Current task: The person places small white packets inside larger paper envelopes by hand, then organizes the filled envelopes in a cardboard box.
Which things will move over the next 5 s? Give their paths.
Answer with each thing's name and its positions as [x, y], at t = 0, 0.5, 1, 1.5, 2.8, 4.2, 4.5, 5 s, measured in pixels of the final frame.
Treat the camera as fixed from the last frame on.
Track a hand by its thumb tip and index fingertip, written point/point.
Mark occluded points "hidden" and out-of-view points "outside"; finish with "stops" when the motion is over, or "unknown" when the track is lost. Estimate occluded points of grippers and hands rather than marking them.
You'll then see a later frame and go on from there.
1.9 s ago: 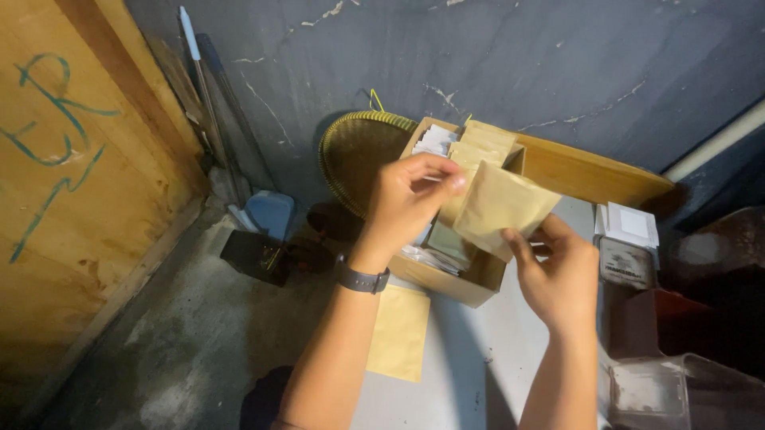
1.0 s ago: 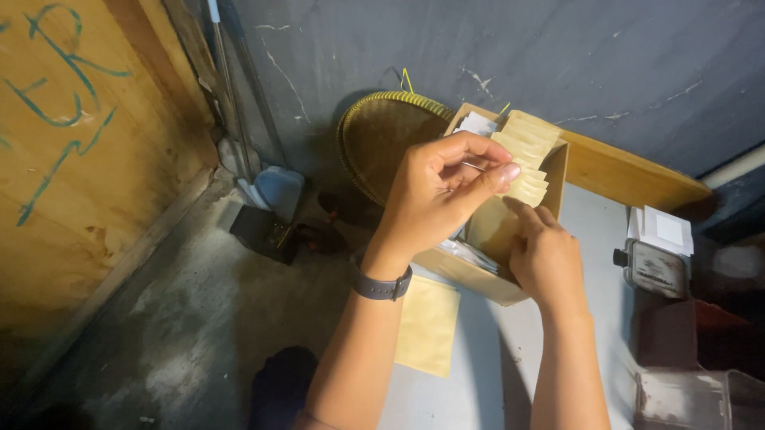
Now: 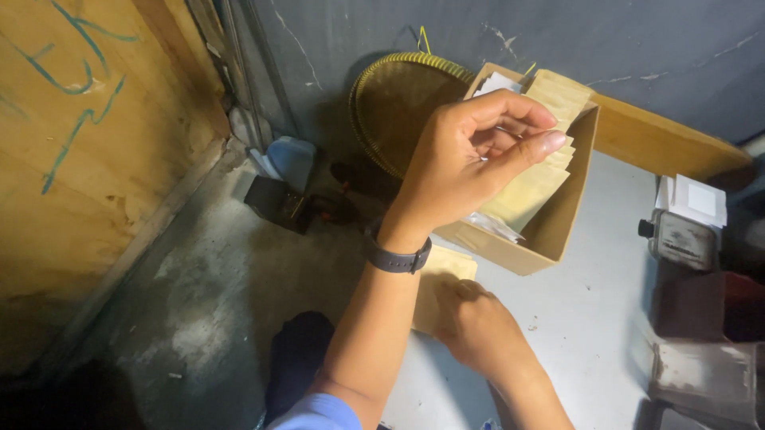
tan paper envelope: [440, 282] [448, 294] [468, 290] [496, 296] [509, 251] [508, 252] [503, 252] [497, 254]
left hand: [557, 144]/[551, 137] [605, 178]/[598, 167] [658, 273]/[660, 248] [510, 287]/[519, 243] [546, 298]/[527, 289] [540, 292]/[527, 296] [534, 291]/[522, 295] [537, 289]/[529, 294]
right hand: [449, 327]/[445, 306] [459, 325]/[441, 302] [499, 291]/[492, 296] [546, 279]/[528, 279] [533, 291]/[521, 269] [537, 305]/[518, 274] [538, 293]/[533, 273] [544, 299]/[546, 289]

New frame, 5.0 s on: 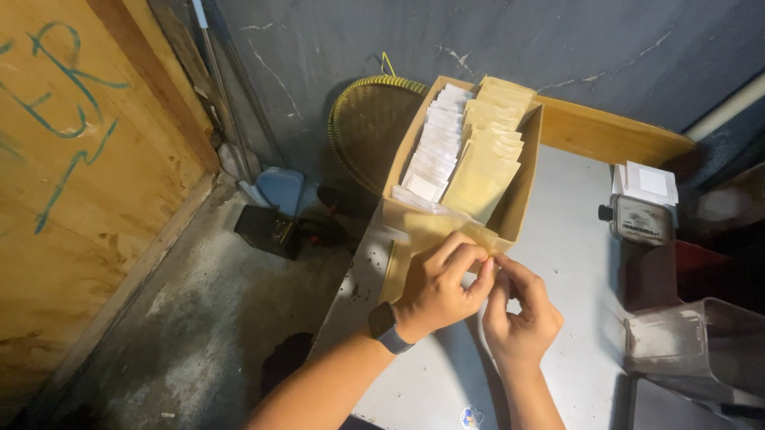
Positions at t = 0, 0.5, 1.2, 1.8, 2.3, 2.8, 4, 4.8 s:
tan paper envelope: [452, 232] [467, 225] [459, 255] [453, 258] [446, 253] [440, 252] [381, 213] [378, 212]
left hand: [488, 257]/[482, 264] [492, 261]/[488, 263] [433, 206]/[470, 221] [462, 242]/[487, 214] [454, 233]/[482, 210] [444, 226]/[472, 203] [377, 192]/[400, 167] [364, 187]/[390, 164]
right hand: [504, 273]/[503, 263] [498, 273]/[500, 258] [500, 308]/[474, 303] [481, 310]/[465, 309] [462, 308]/[459, 308] [439, 300]/[448, 304] [445, 302]/[433, 286] [472, 220]/[469, 216]

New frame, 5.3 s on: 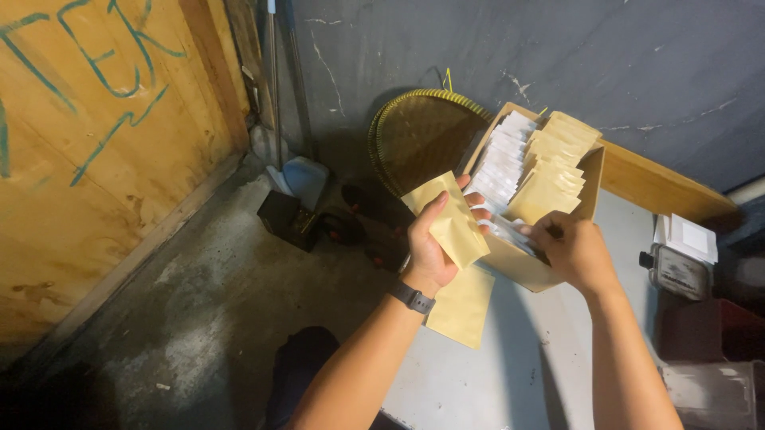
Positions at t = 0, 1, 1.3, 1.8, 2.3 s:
tan paper envelope: [448, 220] [454, 219] [465, 225] [466, 223] [471, 231]
small white packet: [512, 232] [537, 288] [521, 274] [528, 259] [532, 261]
left hand: [443, 196]/[466, 177] [451, 199]/[462, 182] [463, 207]/[472, 190] [467, 206]/[471, 189] [471, 208]/[475, 194]
right hand: [527, 234]/[532, 238] [572, 274]/[550, 271] [529, 273]/[532, 259] [511, 271]/[521, 246] [511, 252]/[529, 244]

